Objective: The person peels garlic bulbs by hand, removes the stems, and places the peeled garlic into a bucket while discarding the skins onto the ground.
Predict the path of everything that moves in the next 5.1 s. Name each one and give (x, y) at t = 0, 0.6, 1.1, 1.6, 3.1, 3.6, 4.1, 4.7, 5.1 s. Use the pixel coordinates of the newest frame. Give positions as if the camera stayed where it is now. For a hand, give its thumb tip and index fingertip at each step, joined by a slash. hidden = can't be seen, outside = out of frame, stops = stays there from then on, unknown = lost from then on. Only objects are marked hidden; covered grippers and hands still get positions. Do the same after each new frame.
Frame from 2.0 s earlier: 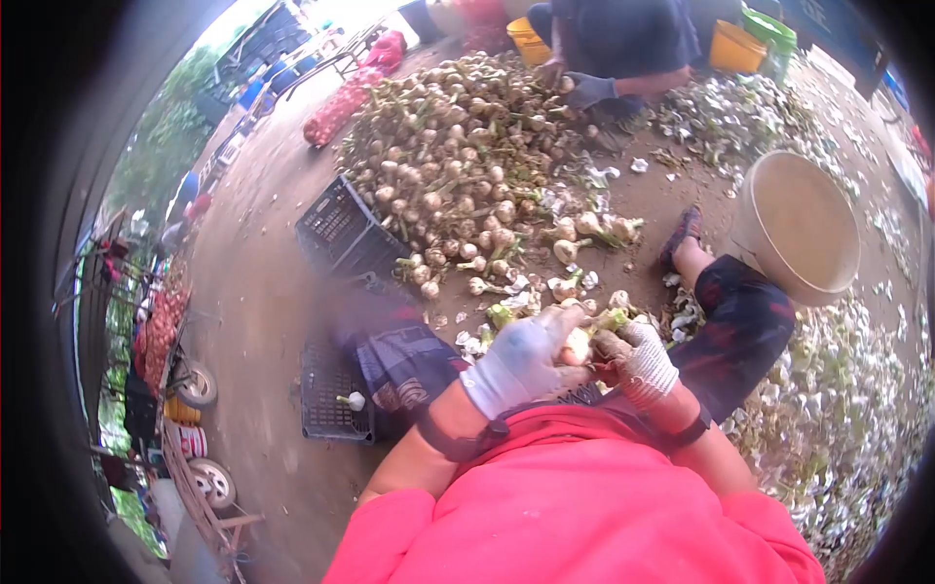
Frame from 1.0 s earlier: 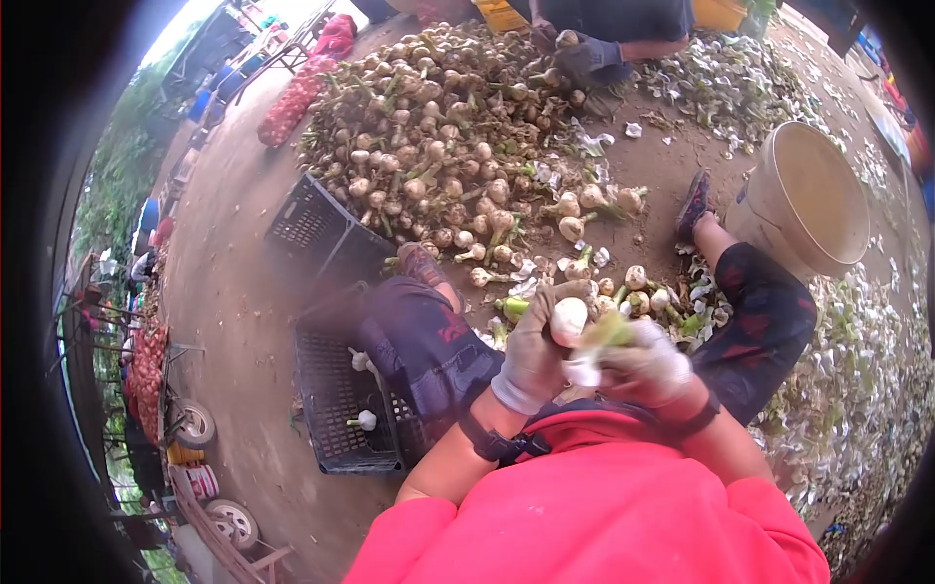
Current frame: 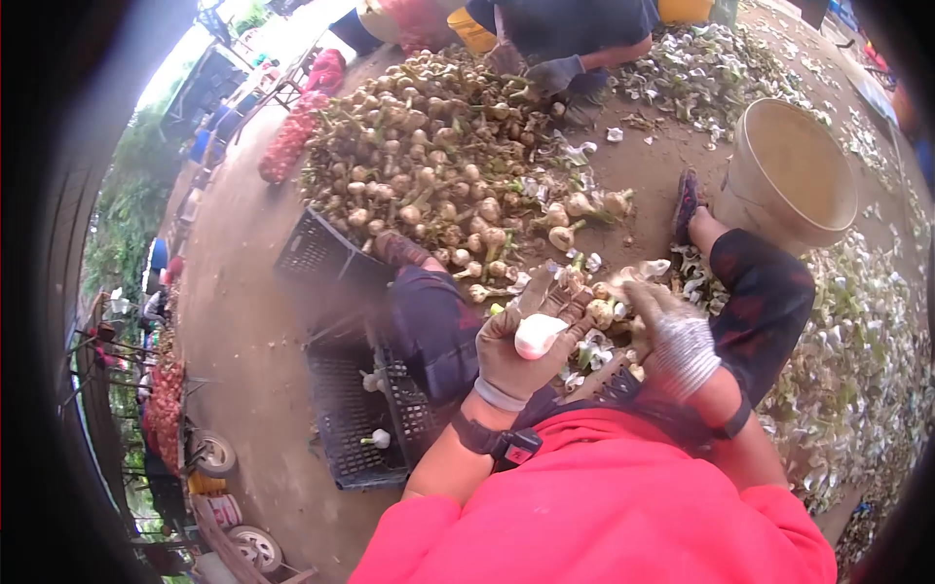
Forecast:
garlic bulb with green stem: (536, 336) (574, 293) hidden hidden hidden hidden hidden hidden hidden
large garlic bulb with green stem: hidden hidden (604, 263) (588, 276) (594, 359) (595, 299) (571, 319) (530, 315) (510, 314)
left hand: (519, 317)/(556, 273) (567, 262)/(580, 241) (544, 294)/(546, 263) (598, 291)/(588, 256) (573, 348)/(581, 337) (585, 326)/(594, 306) (555, 350)/(575, 341) (493, 332)/(485, 321) (475, 345)/(470, 333)
right hand: (638, 338)/(626, 291) (584, 315)/(576, 254) (663, 240)/(654, 220) (611, 265)/(599, 247) (616, 302)/(617, 294) (617, 323)/(626, 303) (601, 312)/(607, 307) (619, 363)/(590, 348) (545, 347)/(544, 327)

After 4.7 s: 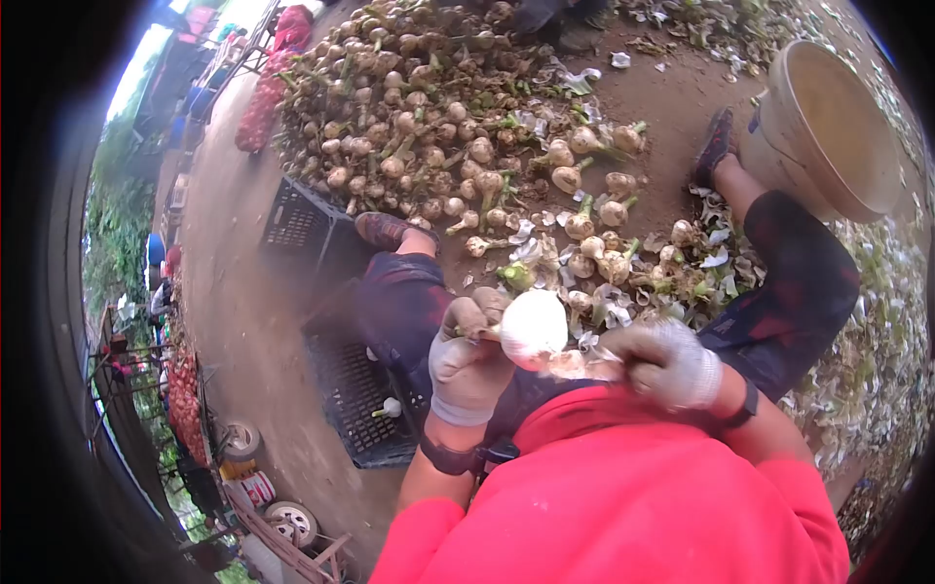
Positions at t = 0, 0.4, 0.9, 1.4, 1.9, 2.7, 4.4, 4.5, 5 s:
large garlic bulb with green stem: (533, 327) (507, 324) hidden hidden hidden hidden hidden hidden hidden
garlic bulb with green stem: (615, 266) (615, 266) (615, 266) (615, 266) (545, 241) (592, 288) (319, 342) (302, 367) hidden
left hand: (487, 354)/(476, 341) (466, 368)/(458, 355) (537, 401)/(525, 347) (588, 278)/(590, 247) (641, 273)/(607, 207) (590, 277)/(600, 266) (315, 366)/(304, 362) (308, 367)/(299, 361) (859, 181)/(851, 172)
right hand: (644, 379)/(609, 363) (554, 358)/(552, 329) (572, 357)/(573, 306) (660, 265)/(663, 254) (691, 234)/(671, 205) (673, 331)/(650, 315) (705, 383)/(692, 372) (795, 379)/(791, 363) (706, 508)/(694, 504)

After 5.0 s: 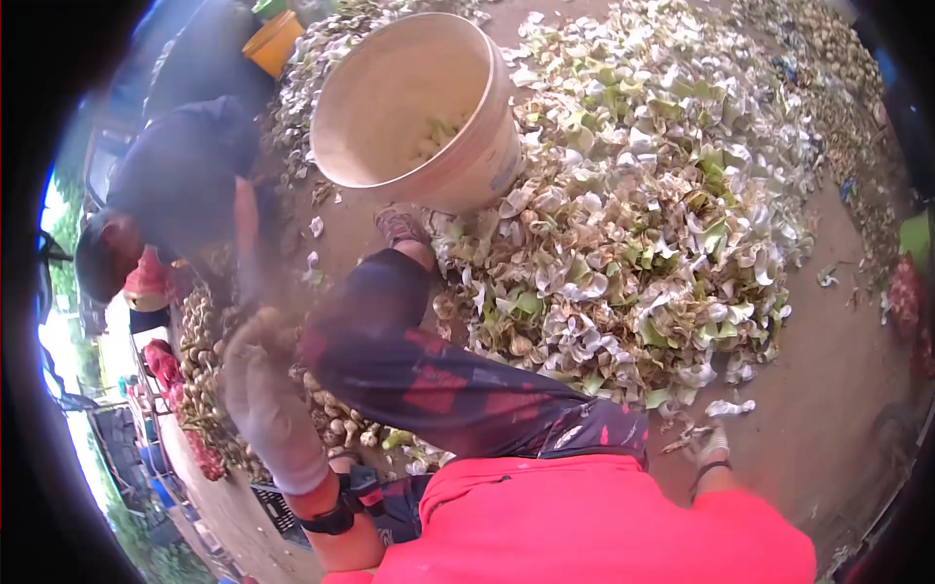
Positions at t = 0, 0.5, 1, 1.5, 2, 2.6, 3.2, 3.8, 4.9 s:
heap of garlic skins: (636, 212) (644, 184) (623, 178) (637, 57) (620, 52) (633, 68) (613, 69) (615, 117) (463, 227)
left hand: (260, 348)/(273, 323) (484, 217)/(463, 228) (549, 231)/(545, 253) (581, 80)/(584, 92) (623, 122)/(622, 130) (356, 190)/(399, 188) (223, 392)/(243, 369) (301, 462)/(316, 450) (311, 472)/(317, 461)
right hand: (716, 416)/(705, 422) (670, 374)/(649, 369) (637, 304)/(624, 295) (665, 123)/(652, 114) (752, 158)/(759, 149) (738, 188)/(718, 179) (626, 20)/(624, 18) (640, 150)/(622, 148) (528, 343)/(525, 324)

